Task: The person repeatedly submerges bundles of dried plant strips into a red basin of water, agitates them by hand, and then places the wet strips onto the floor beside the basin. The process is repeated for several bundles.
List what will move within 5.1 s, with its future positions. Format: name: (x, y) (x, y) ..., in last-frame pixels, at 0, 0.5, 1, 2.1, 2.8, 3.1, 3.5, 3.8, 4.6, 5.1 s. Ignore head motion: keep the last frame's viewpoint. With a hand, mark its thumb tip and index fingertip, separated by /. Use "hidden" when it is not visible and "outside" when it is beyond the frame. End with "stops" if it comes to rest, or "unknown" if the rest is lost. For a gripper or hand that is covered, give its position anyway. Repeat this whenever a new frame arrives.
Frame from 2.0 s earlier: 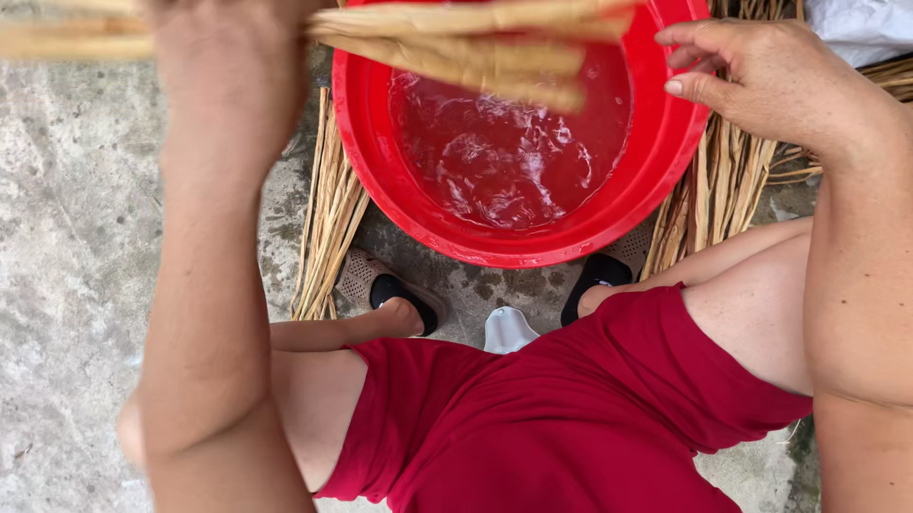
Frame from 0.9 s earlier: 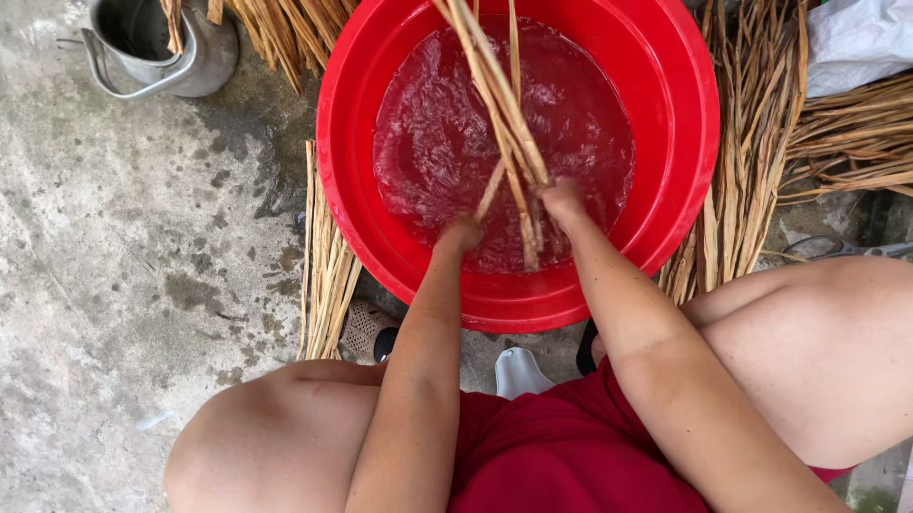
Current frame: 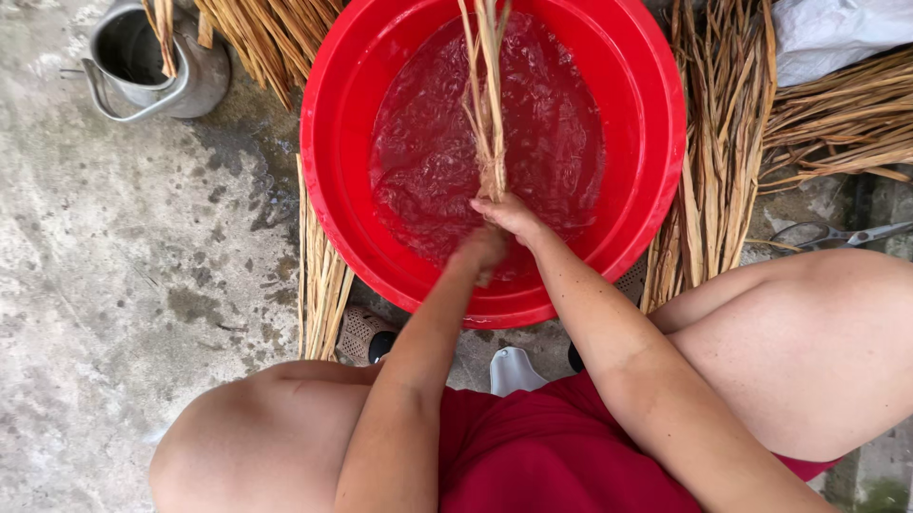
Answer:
bundle of dried plant strips: (489, 107) (533, 211) (451, 173) (489, 207) (440, 156) (489, 217) (466, 186) (489, 177) (486, 186) (455, 127)
left hand: (499, 241)/(490, 246) (468, 315)/(458, 300) (411, 296)/(407, 294) (429, 318)/(408, 330) (412, 285)/(406, 284) (411, 309)/(411, 302) (387, 278)/(388, 273) (458, 308)/(446, 311) (460, 301)/(447, 309) (424, 204)/(422, 199)
right hand: (463, 191)/(479, 171) (548, 152)/(540, 148) (393, 217)/(393, 227) (491, 167)/(485, 175) (395, 219)/(394, 217) (515, 154)/(510, 160) (432, 189)/(418, 199) (461, 192)/(460, 190) (454, 203)/(449, 209) (512, 154)/(505, 158)

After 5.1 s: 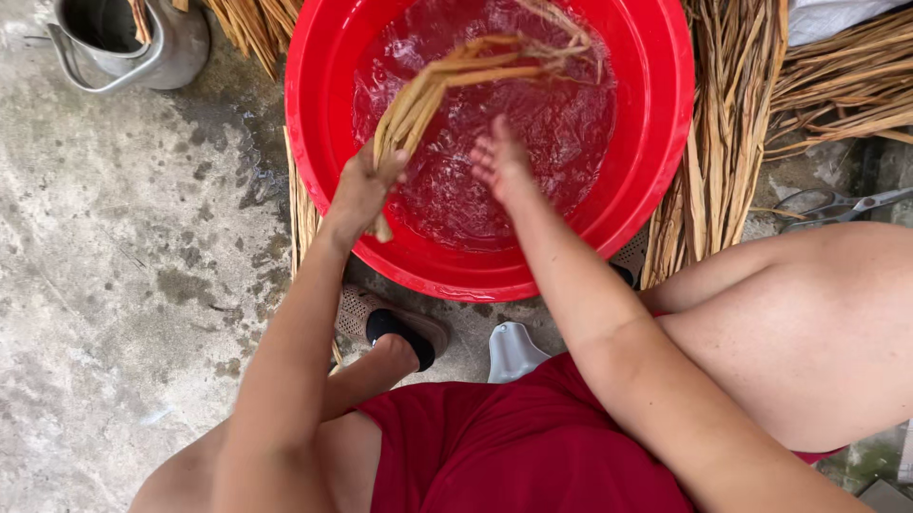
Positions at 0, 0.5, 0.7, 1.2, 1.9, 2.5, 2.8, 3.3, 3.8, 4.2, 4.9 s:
bundle of dried plant strips: (442, 74) (468, 56) (456, 57) (506, 101) (516, 143) (441, 142) (431, 190) (421, 127) (439, 164) (425, 97) (447, 102)
left hand: (411, 154)/(409, 151) (429, 175)/(413, 166) (456, 165)/(455, 164) (500, 229)/(481, 235) (467, 267)/(449, 270) (394, 257)/(371, 276) (312, 289)/(318, 283) (393, 239)/(373, 261) (331, 255)/(331, 267) (400, 213)/(390, 234) (484, 217)/(484, 224)
right hand: (500, 105)/(493, 113) (530, 115)/(525, 117) (477, 121)/(479, 130) (473, 138)/(465, 140) (499, 133)/(497, 128) (413, 152)/(407, 152) (555, 91)/(540, 90) (374, 164)/(367, 172) (575, 91)/(543, 97) (380, 146)/(378, 152) (449, 152)/(450, 160)

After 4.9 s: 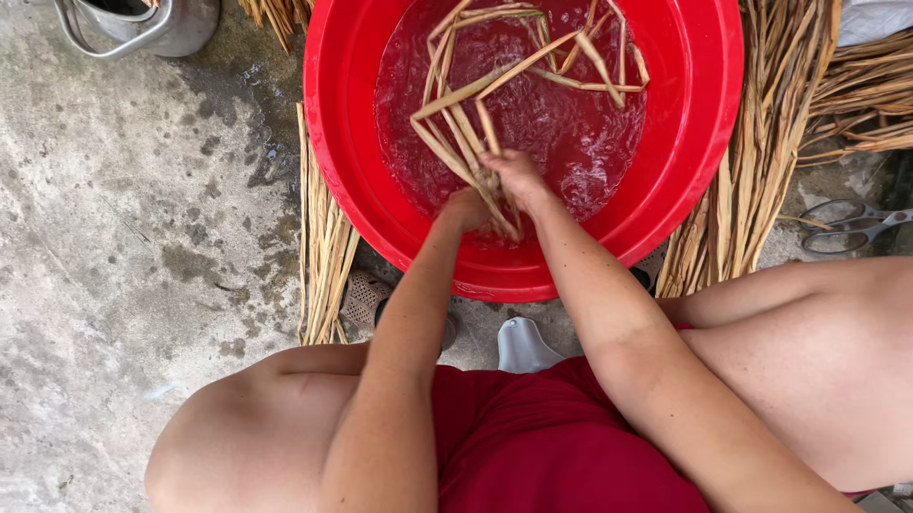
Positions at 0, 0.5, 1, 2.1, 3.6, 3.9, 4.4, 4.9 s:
bundle of dried plant strips: (471, 88) (485, 76) (511, 80) (487, 72) (787, 189) (737, 193) (770, 176) hidden
left hand: (501, 211)/(500, 217) (476, 180)/(470, 190) (523, 217)/(507, 223) (481, 199)/(464, 183) outside (457, 62)/(451, 41) (281, 107)/(277, 99) (289, 208)/(267, 192)
right hand: (472, 142)/(470, 150) (495, 124)/(498, 135) (471, 172)/(471, 164) (474, 173)/(489, 158) (753, 285)/(756, 284) (698, 301)/(716, 298) (724, 249)/(751, 242) unknown

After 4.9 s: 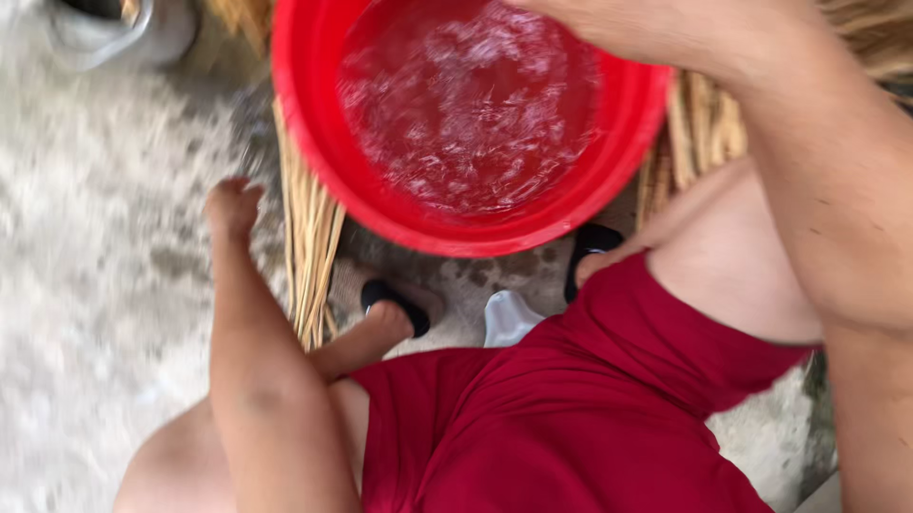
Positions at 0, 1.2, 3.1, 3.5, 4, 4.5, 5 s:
bundle of dried plant strips: hidden hidden hidden (131, 118) (348, 44) outside (377, 72)
left hand: (270, 175)/(249, 163) (327, 189)/(304, 208) unknown

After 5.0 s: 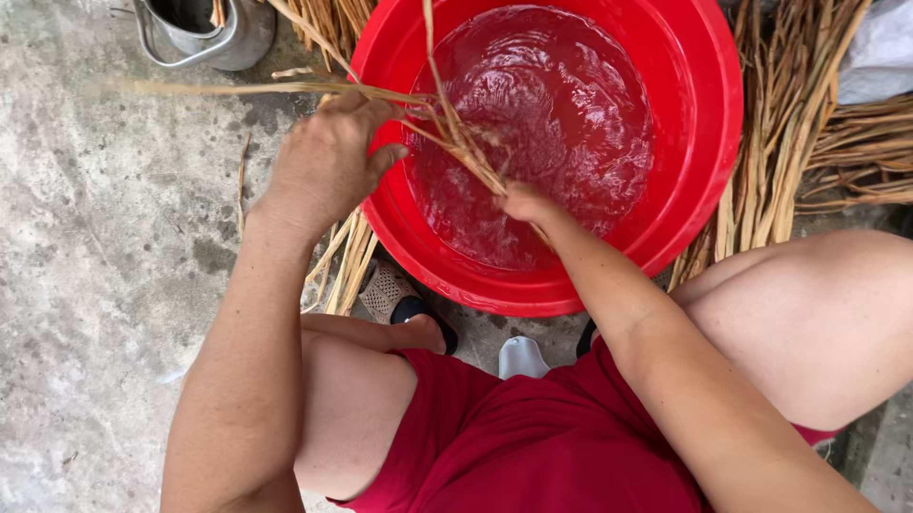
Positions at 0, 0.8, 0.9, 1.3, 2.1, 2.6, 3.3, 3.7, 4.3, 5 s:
bundle of dried plant strips: (435, 121) (504, 106) (517, 97) (532, 133) (539, 139) (493, 180) (478, 210) (472, 128) (499, 178) (504, 185)
left hand: (395, 151)/(390, 115) (488, 203)/(468, 186) (486, 174)/(480, 162) (507, 220)/(503, 226) (441, 242)/(441, 224) (353, 235)/(359, 224) (342, 261)/(352, 253) (382, 230)/(387, 209) (399, 230)/(411, 226) (387, 246)/(401, 245)
right hand: (503, 195)/(505, 178) (486, 156)/(477, 179) (490, 150)/(467, 166) (498, 165)/(487, 169) (472, 150)/(456, 145) (641, 129)/(615, 128) (613, 139)/(600, 138) (503, 143)/(475, 152) (643, 120)/(601, 119) (644, 138)/(625, 132)

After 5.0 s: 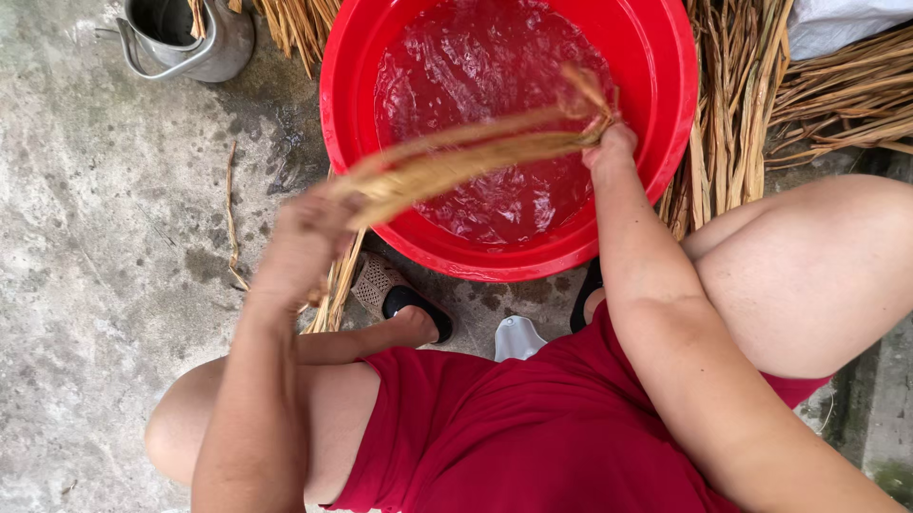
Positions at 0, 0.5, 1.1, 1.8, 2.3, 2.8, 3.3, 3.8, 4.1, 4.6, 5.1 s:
bundle of dried plant strips: (478, 150) (478, 107) (439, 67) (459, 79) (477, 75) (483, 81) (494, 79) (478, 87) (476, 91) (450, 103) (467, 94)
left hand: (365, 202)/(380, 203) (472, 222)/(463, 220) (423, 146)/(433, 136) (453, 151)/(463, 149) (448, 153)/(457, 154) (473, 178)/(465, 165) (490, 204)/(485, 182) (484, 206)/(489, 184) (479, 221)/(482, 195) (441, 169)/(454, 183) (470, 191)/(478, 199)
right hand: (610, 101)/(592, 98) (467, 146)/(462, 148) (456, 114)/(445, 122) (458, 136)/(455, 128) (475, 128)/(471, 131) (488, 118)/(484, 129) (481, 128)/(488, 132) (475, 145)/(473, 153) (483, 159)/(484, 159) (444, 199)/(444, 205) (449, 159)/(449, 183)

